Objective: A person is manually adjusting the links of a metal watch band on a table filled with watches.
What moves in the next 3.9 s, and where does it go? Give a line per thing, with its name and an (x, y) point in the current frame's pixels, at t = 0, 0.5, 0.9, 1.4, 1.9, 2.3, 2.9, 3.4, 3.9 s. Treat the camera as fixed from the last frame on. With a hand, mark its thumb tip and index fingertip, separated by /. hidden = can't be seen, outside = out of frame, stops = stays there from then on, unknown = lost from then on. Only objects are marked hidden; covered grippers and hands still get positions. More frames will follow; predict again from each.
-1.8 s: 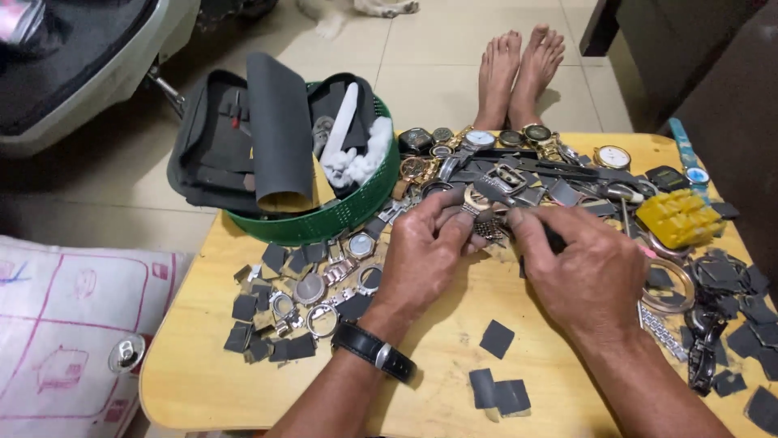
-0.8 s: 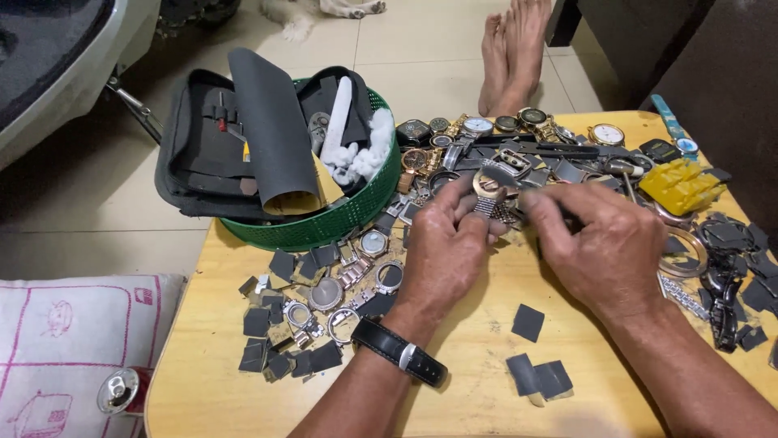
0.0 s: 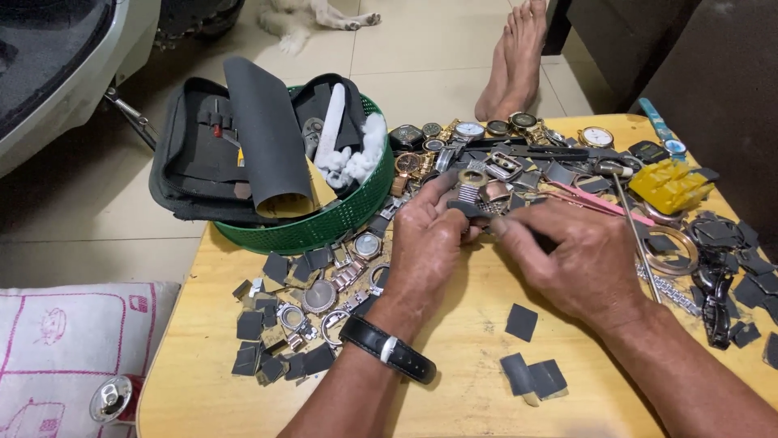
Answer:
gold watch case with silver mesh band: (470, 187) (480, 210) (494, 201) (492, 204) (505, 190) (482, 204) stops
blue-handled tool: (535, 237) (554, 228) (567, 220) (555, 211) (550, 198) (550, 230) (560, 227) (568, 224) (569, 223)
left hand: (464, 221)/(454, 171) (462, 208)/(469, 177) (480, 211)/(461, 170) (504, 214)/(484, 171) (503, 211)/(510, 207) (481, 214)/(485, 195) (477, 226)/(473, 170) (485, 209)/(486, 183) (480, 221)/(477, 174)
right hand: (506, 221)/(507, 228) (525, 210)/(522, 207) (540, 196)/(543, 191) (530, 207)/(537, 222) (521, 201)/(524, 221) (521, 210)/(535, 250) (532, 198)/(534, 226) (539, 196)/(544, 230) (539, 195)/(545, 210)

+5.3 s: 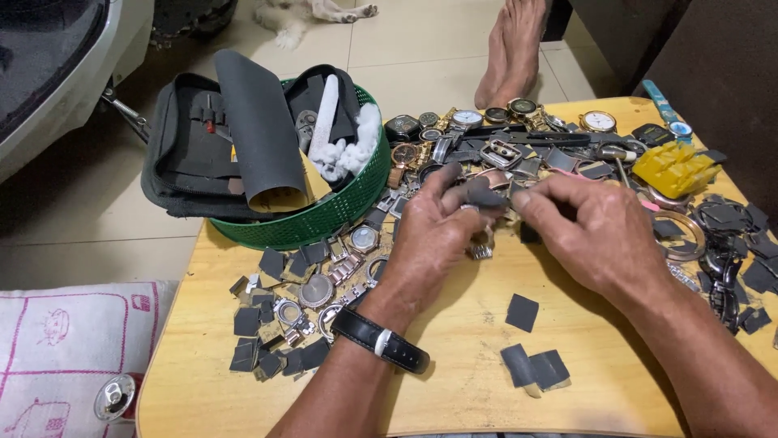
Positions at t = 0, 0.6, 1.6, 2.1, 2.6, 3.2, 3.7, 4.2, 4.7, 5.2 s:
gold watch case with silver mesh band: (481, 219) (476, 224) (492, 193) (459, 172) (410, 164) stops
blue-handled tool: (525, 197) (532, 233) (597, 222) (604, 221) (603, 221) (627, 213) (636, 219) stops
watch with rose-gold link band: (320, 288) (320, 288) (320, 288) (320, 288) (320, 288) (320, 288) (320, 288) (313, 293) (317, 286) (482, 189)
left hand: (483, 218)/(446, 162) (468, 213)/(456, 156) (482, 202)/(492, 191) (453, 185)/(448, 171) (440, 172)/(387, 152) (483, 221)/(487, 220) (452, 209)/(451, 209) (489, 240)/(476, 216) (489, 237)/(474, 220) (465, 213)/(426, 142)
right hand: (524, 202)/(528, 221) (487, 249)/(490, 200) (524, 184)/(526, 201) (539, 166)/(555, 213) (531, 173)/(552, 214) (538, 163)/(544, 171) (359, 234)/(360, 231) (367, 269)/(325, 249) (354, 260)/(336, 251) (502, 180)/(486, 175)

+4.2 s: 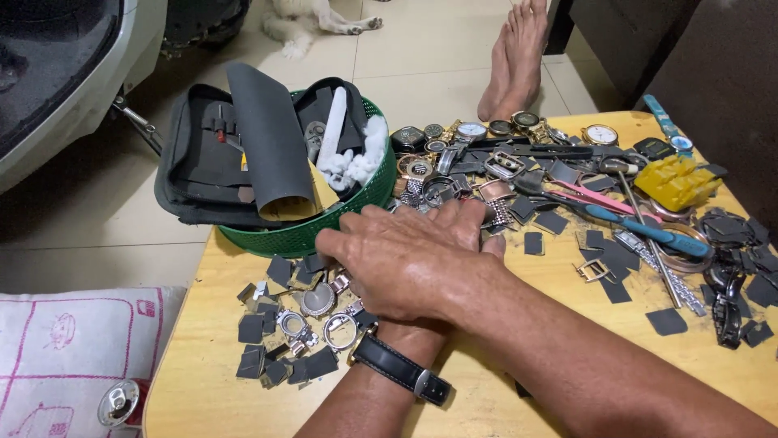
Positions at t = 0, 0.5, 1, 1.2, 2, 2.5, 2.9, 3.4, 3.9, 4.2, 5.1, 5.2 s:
watch with rose-gold link band: (322, 297) (327, 290) (491, 197) (495, 212) (474, 219) (502, 228) (516, 237) (517, 241) (521, 240) (515, 235) stops
small dark sandpaper square: (534, 242) (534, 242) (534, 242) (534, 242) (534, 238) (543, 210) (519, 206) (524, 207) (526, 203) (521, 213) (523, 203) (519, 208)
left hand: (496, 248)/(482, 224) (496, 245)/(481, 227) (473, 221)/(435, 150) (503, 213)/(512, 195) (468, 192)/(474, 186) (501, 217)/(513, 205) (511, 242)/(539, 214) (524, 246)/(525, 236) (526, 250)/(530, 238) (521, 245)/(524, 232) (525, 246)/(528, 235) (525, 249)/(527, 238)
right hand: (376, 275)/(335, 254) (364, 265)/(346, 256) (509, 188)/(494, 184) (517, 207)/(506, 191) (537, 247)/(542, 232) (550, 204)/(543, 186) (526, 211)/(526, 187) (530, 213)/(538, 192) (535, 203)/(535, 183) (526, 218)/(535, 181) (527, 205)/(532, 181) (526, 211)/(535, 180)

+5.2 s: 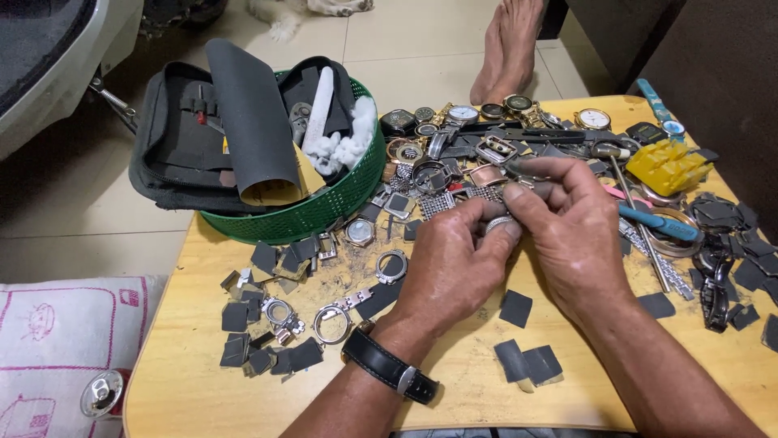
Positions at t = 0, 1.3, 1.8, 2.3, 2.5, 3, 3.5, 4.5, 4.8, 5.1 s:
left hand: (513, 235)/(515, 225) (506, 228)/(511, 220) (508, 229)/(510, 217) (507, 230)/(511, 218) (505, 228)/(509, 217) (510, 231)/(514, 218) (511, 232)/(514, 222) (506, 224)/(509, 224) (498, 218)/(506, 233) (495, 216)/(502, 233)

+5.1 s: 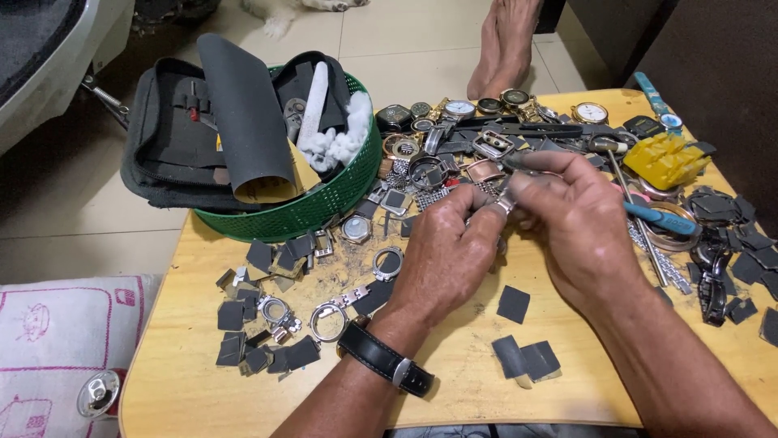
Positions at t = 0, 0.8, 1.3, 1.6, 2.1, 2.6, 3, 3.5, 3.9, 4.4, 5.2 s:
small dark sandpaper square: (512, 185) (508, 186) (508, 187) (509, 186) (513, 183) (529, 179) (530, 177) (492, 192) (509, 185) (497, 190) (513, 181)
left hand: (492, 212)/(500, 229) (504, 218)/(499, 185) (499, 216)/(499, 220) (496, 215)/(497, 222) (496, 215)/(496, 224) (497, 227)/(493, 180) (486, 206)/(481, 220) (483, 214)/(503, 177) (498, 221)/(496, 194) (493, 222)/(496, 230) (487, 221)/(493, 222)
right hand: (518, 187)/(523, 160) (520, 185)/(523, 157) (517, 192)/(520, 166) (522, 188)/(524, 167) (522, 184)/(525, 169) (541, 173)/(538, 160) (548, 168)/(544, 159) (504, 193)/(500, 168) (518, 189)/(526, 163) (507, 190)/(515, 165) (516, 183)/(525, 162)

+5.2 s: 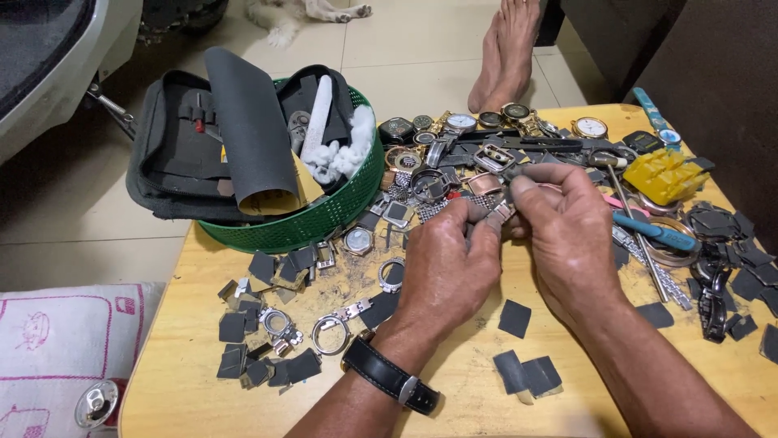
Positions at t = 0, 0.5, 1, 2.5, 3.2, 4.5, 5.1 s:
watch with rose-gold link band: (500, 214) (495, 213) (487, 204) (482, 220) (485, 221) (479, 214) (474, 220)
small dark sandpaper square: (513, 190) (505, 187) (483, 203) (478, 199) (482, 190) (481, 195) (474, 205)
left hand: (487, 229)/(493, 230) (482, 223)/(493, 226) (478, 223)/(493, 221) (465, 218)/(486, 215) (472, 222)/(495, 218) (465, 217)/(484, 215) (455, 215)/(475, 210)
right hand: (516, 192)/(524, 171) (510, 190)/(519, 172) (491, 207)/(501, 172) (487, 193)/(496, 178) (491, 183)/(500, 181) (485, 186)/(489, 184) (478, 204)/(484, 199)

